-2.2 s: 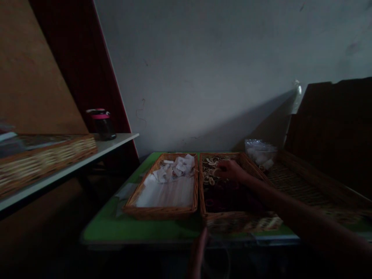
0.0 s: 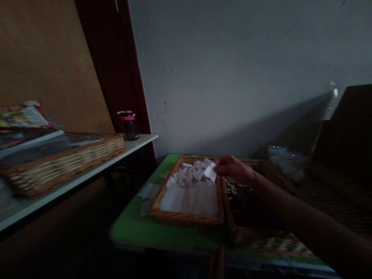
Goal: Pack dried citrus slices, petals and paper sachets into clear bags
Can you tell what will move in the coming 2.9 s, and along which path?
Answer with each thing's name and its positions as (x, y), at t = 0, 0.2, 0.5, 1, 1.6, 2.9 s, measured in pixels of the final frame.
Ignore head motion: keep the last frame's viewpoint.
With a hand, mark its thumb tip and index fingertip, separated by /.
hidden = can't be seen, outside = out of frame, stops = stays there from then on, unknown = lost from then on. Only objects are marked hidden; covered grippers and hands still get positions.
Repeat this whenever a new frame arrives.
white paper sachet: (210, 172) (231, 203) (247, 267) hidden hidden outside
right hand: (212, 169)/(216, 170) (230, 195)/(233, 192) (251, 254)/(246, 246) (267, 276)/(242, 243) outside/(275, 257) outside

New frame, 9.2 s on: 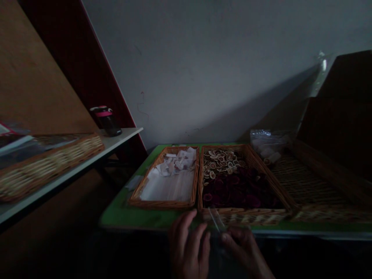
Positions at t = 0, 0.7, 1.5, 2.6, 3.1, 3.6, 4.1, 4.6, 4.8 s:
clear zip bag: (215, 236) (216, 249) (223, 259) (232, 261) (234, 254) (230, 274) (225, 262) (221, 262) (223, 270)
left hand: (201, 231)/(205, 225) (213, 238)/(208, 228) (215, 241)/(219, 247) (221, 248)/(223, 246) (221, 255)/(223, 251) (217, 261)/(220, 258) (225, 262)/(223, 246) outside/(218, 222) outside/(222, 228)
right hand: (221, 234)/(226, 251) (218, 245)/(224, 255) (223, 239)/(227, 253) (232, 220)/(236, 235) (229, 210)/(238, 230) outside/(229, 264) outside outside outside

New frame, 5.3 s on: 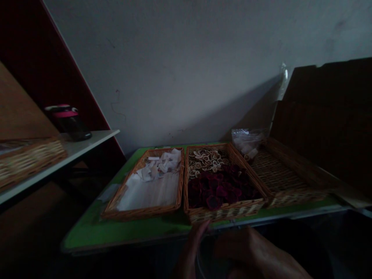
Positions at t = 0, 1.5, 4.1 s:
clear zip bag: (208, 260) (211, 243) (187, 237)
left hand: (207, 268)/(207, 224) (218, 265)/(206, 213) (191, 238)/(184, 209)
right hand: (222, 276)/(218, 267) (231, 192)/(226, 187) (189, 193)/(184, 194)

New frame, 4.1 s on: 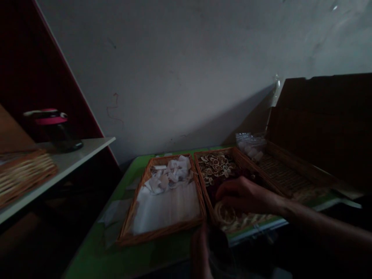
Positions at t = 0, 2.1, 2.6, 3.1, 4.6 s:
clear zip bag: (220, 250) (216, 265) (232, 263) (213, 250) (256, 258)
white paper sachet: hidden (224, 209) (196, 161) (177, 164) hidden
left hand: (226, 250)/(208, 219) (218, 242)/(208, 224) (217, 254)/(217, 234) (207, 234)/(205, 227) (248, 257)/(234, 225)
right hand: (225, 201)/(217, 203) (232, 198)/(227, 201) (201, 163)/(202, 166) (176, 160)/(176, 156) (258, 239)/(246, 222)

